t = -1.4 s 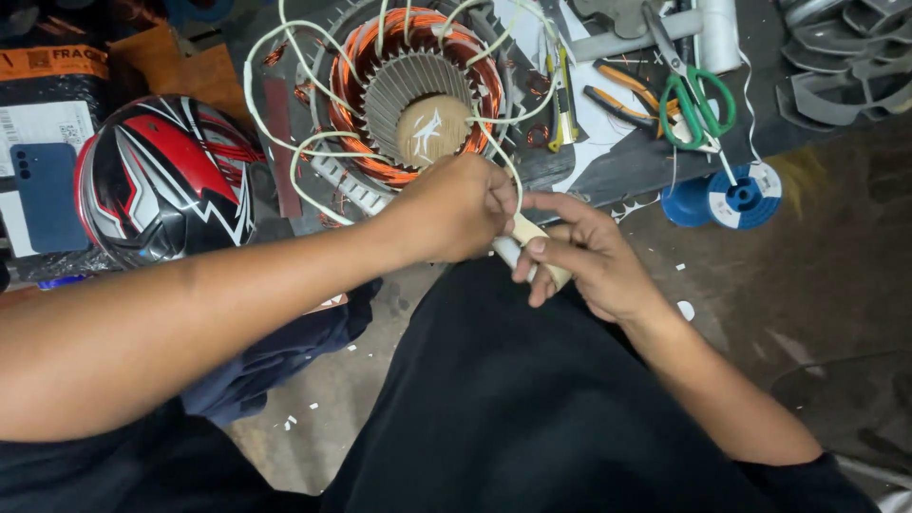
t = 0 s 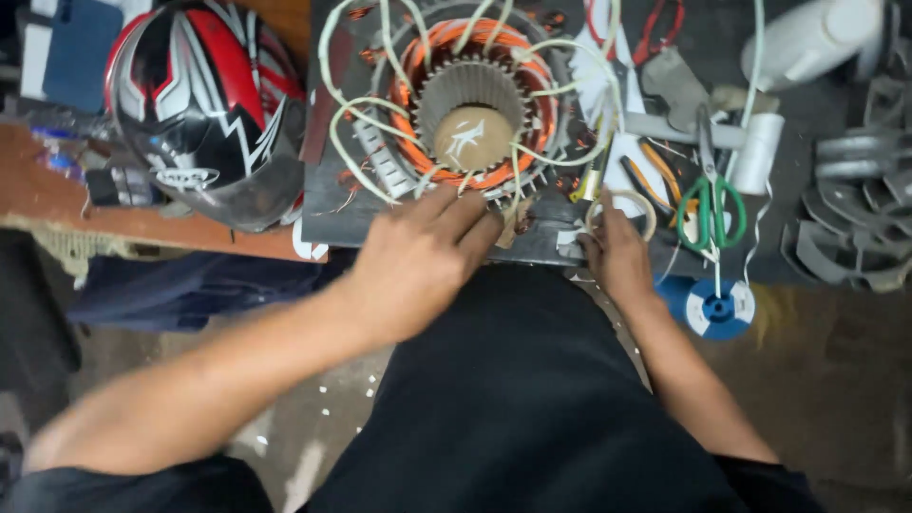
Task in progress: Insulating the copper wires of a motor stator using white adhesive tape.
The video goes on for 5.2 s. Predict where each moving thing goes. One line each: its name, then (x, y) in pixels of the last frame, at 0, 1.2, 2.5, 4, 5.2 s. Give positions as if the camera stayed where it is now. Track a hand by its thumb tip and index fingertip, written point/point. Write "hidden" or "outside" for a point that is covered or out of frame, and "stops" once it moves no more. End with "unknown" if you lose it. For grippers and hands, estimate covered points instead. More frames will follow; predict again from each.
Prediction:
white tape-wrapped stator lead wire: hidden (507, 220) (480, 208) (432, 212) (462, 209)
left hand: (488, 224)/(483, 228) (504, 215)/(489, 223) (476, 209)/(468, 215) (443, 219)/(435, 217) (448, 207)/(435, 214)
right hand: (584, 232)/(604, 193) (521, 225)/(531, 219) (504, 211)/(505, 204) (439, 222)/(468, 221) (469, 228)/(473, 201)

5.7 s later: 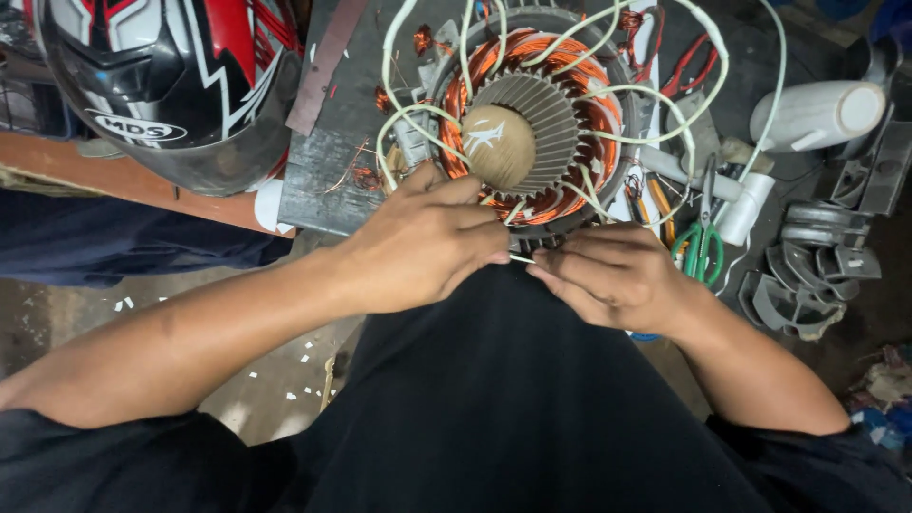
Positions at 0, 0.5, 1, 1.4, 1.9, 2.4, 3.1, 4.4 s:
white tape-wrapped stator lead wire: (522, 259) (545, 263) (522, 261) (529, 256) (574, 271) (531, 267) (536, 285) (560, 250)
left hand: (507, 254)/(483, 255) (506, 257)/(479, 250) (517, 260)/(490, 261) (505, 256)/(479, 253) (564, 292)/(546, 245) (512, 273)/(495, 259) (465, 357)/(469, 324) (570, 281)/(559, 278)
right hand: (534, 270)/(544, 261) (555, 295)/(556, 243) (522, 272)/(538, 264) (536, 280)/(537, 254) (590, 275)/(598, 254) (543, 264)/(555, 249) (668, 272)/(663, 266) (573, 261)/(580, 266)

